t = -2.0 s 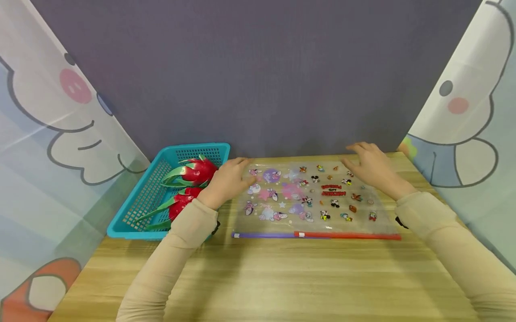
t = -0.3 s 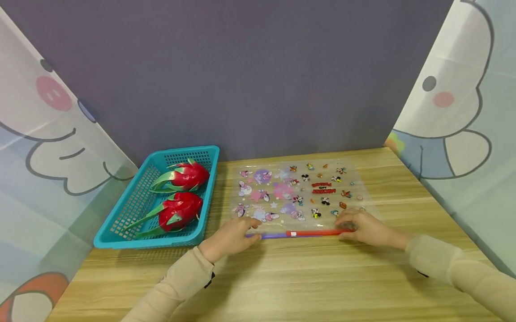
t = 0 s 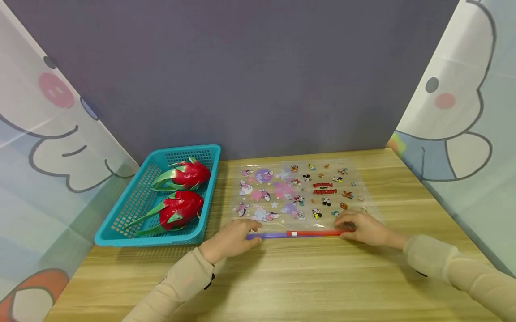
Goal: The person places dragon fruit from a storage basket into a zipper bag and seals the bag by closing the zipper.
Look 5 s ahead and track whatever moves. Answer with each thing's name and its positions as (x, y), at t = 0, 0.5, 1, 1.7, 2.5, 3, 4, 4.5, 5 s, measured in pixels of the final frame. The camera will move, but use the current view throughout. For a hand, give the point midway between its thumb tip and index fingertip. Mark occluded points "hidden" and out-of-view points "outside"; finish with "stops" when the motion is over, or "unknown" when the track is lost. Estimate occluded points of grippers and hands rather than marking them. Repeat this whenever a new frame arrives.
clear cartoon-print bag with red zipper: (332, 193) (331, 193) (331, 193) (326, 193) (314, 200) (304, 201) (298, 200) (295, 197) (305, 189)
left hand: (261, 237) (258, 240) (258, 242) (261, 235) (269, 213) (268, 197) (261, 193) (257, 200) (253, 200)
right hand: (340, 235) (338, 236) (337, 237) (332, 229) (297, 223) (277, 215) (279, 214) (296, 186) (319, 166)

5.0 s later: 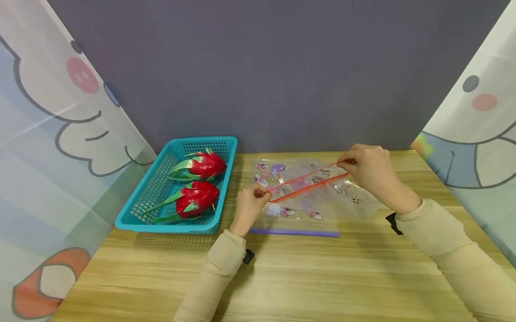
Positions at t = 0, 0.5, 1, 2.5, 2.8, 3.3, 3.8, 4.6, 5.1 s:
left hand: (269, 195) (268, 193) (274, 192) (238, 218) (211, 201) (190, 194) (193, 197) stops
right hand: (341, 164) (342, 168) (333, 166) stops

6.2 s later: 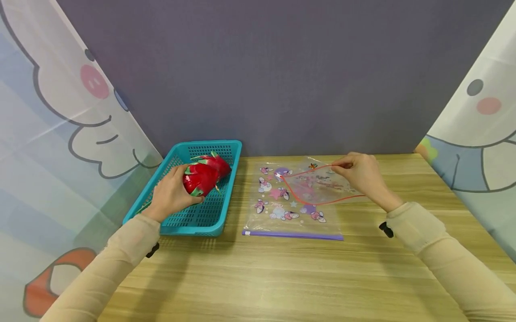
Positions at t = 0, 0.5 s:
red dragon fruit with long green leaves: (198, 180) (201, 170)
left hand: (192, 183) (196, 172)

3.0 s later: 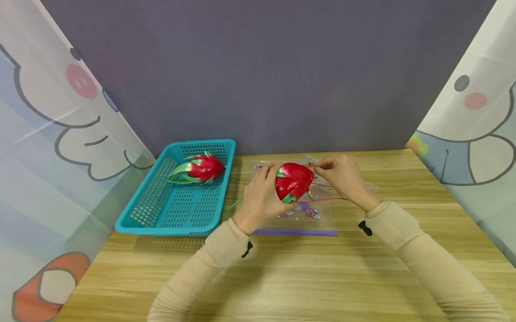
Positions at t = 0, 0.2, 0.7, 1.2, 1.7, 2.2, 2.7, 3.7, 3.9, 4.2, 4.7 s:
clear cartoon-print bag with red zipper: (329, 186) (328, 188) (331, 190) (330, 193) (330, 191) (328, 190) (325, 191) (318, 190) (316, 189) (313, 189) (312, 186)
red dragon fruit with long green leaves: (290, 182) (293, 188) (297, 199) (301, 207) (300, 195) (302, 196) (301, 195) (301, 194) (300, 194) stops
left hand: (291, 186) (292, 191) (296, 204) (301, 213) (302, 200) (310, 199) (306, 195) (309, 186) (308, 190) (288, 182) (278, 176)
right hand: (317, 168) (314, 168) (311, 169) (309, 170) (309, 171) (309, 166) (312, 170) (320, 160) (324, 158) (324, 156) (330, 154)

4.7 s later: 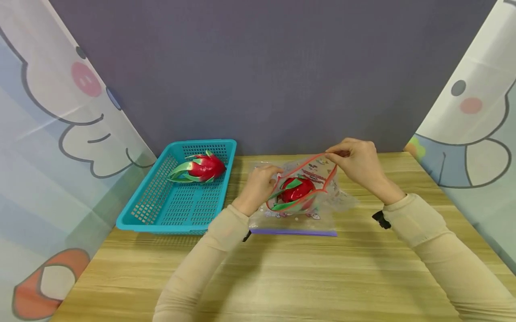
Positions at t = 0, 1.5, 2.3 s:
clear cartoon-print bag with red zipper: (311, 186) (312, 181) (311, 160)
red dragon fruit with long green leaves: (296, 192) (305, 188) (311, 174)
left hand: (278, 176) (279, 166) (269, 141)
right hand: (329, 154) (346, 183) (359, 142)

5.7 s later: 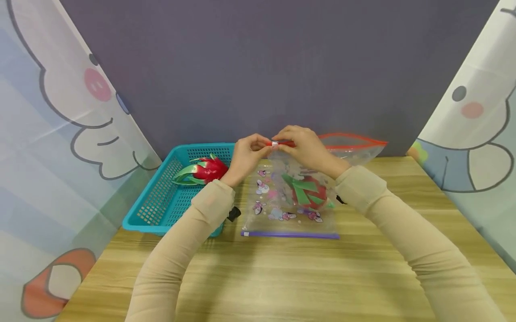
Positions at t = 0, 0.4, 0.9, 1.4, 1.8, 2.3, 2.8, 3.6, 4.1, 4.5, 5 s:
left hand: (272, 145) (271, 148) (271, 149) (275, 150) (272, 152) (271, 153) (270, 154) (268, 154) stops
right hand: (274, 143) (271, 147) (272, 149) (276, 150) (279, 152) (285, 153) (291, 153) (301, 153) (305, 152) (309, 151) (314, 151)

